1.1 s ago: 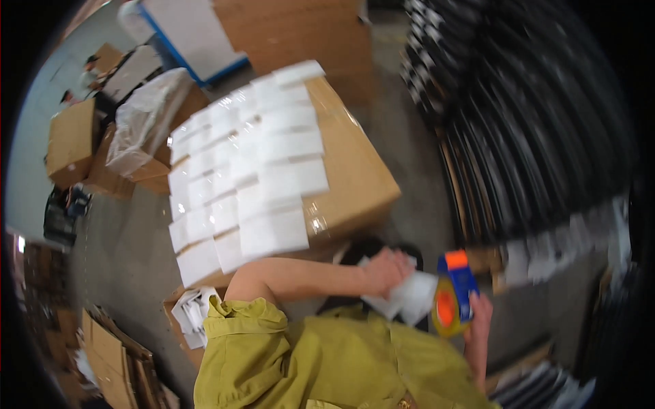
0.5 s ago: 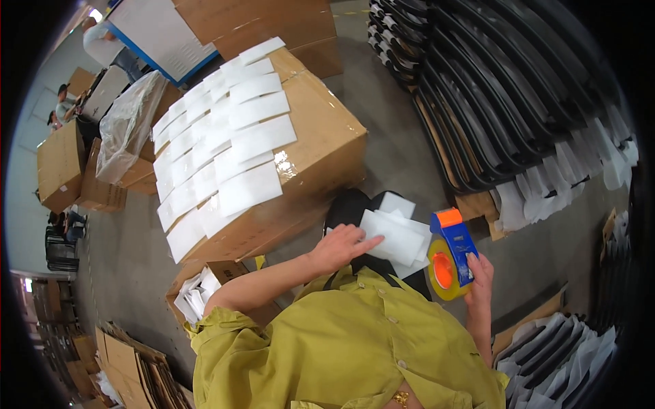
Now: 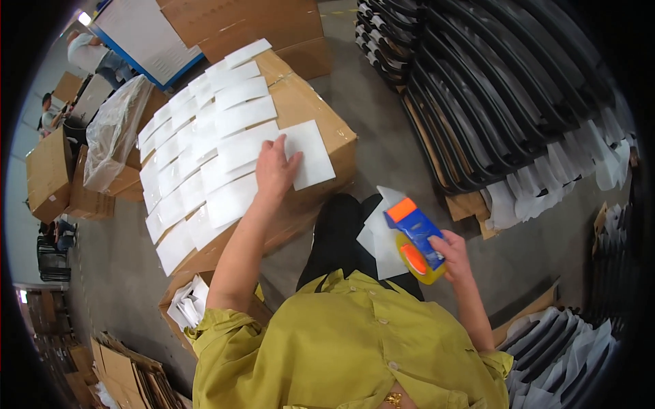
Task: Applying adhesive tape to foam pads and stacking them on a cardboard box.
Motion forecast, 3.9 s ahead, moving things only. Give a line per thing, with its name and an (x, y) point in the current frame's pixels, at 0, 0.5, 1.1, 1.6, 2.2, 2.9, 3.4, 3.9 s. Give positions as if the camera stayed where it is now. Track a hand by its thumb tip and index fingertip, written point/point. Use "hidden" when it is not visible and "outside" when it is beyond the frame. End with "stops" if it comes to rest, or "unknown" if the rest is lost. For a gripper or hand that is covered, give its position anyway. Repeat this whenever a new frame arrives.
blue and orange tape dispenser: (416, 240) (411, 248) (432, 229) (421, 220) (383, 213) (365, 195) (372, 221) (389, 253)
white foam pad: (307, 154) (309, 141) (309, 141) (309, 141) (309, 141) (309, 141) (320, 149) (436, 245)
left hand: (298, 158)/(284, 136) (393, 210)/(394, 192) (349, 220)/(358, 188) (365, 147)/(365, 152) (314, 124)/(309, 129) (293, 130)/(285, 123) (334, 159)/(340, 161) (383, 210)/(390, 202)
right hand: (435, 238)/(429, 235) (424, 263)/(424, 258) (462, 244)/(448, 228) (451, 241)/(440, 225) (404, 235)/(405, 221) (380, 195)/(376, 198) (388, 227)/(387, 224) (406, 221)/(398, 221)

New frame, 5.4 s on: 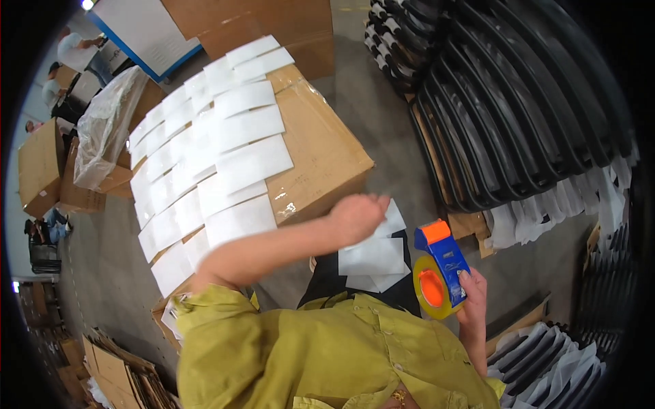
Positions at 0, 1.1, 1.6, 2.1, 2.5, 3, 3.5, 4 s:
blue and orange tape dispenser: (440, 268) (431, 270) (409, 273) (396, 258) (379, 235) (387, 256) (394, 239) (435, 265)
white foam pad: (386, 219) (307, 163) (314, 172) (314, 172) (314, 172) (324, 182) (446, 328) (288, 72)
left hand: (380, 216)/(380, 196) (308, 174)/(292, 155) (375, 228)/(375, 235) (309, 150)/(304, 156) (305, 147)/(291, 126) (334, 195)/(348, 205) (409, 272)/(416, 266) (281, 90)/(268, 76)
right hand: (463, 273)/(454, 268) (459, 279)/(449, 267) (434, 295)/(429, 275) (421, 277)/(418, 265) (400, 235)/(395, 233) (407, 258)/(402, 253) (418, 257)/(411, 259) (456, 262)/(450, 262)

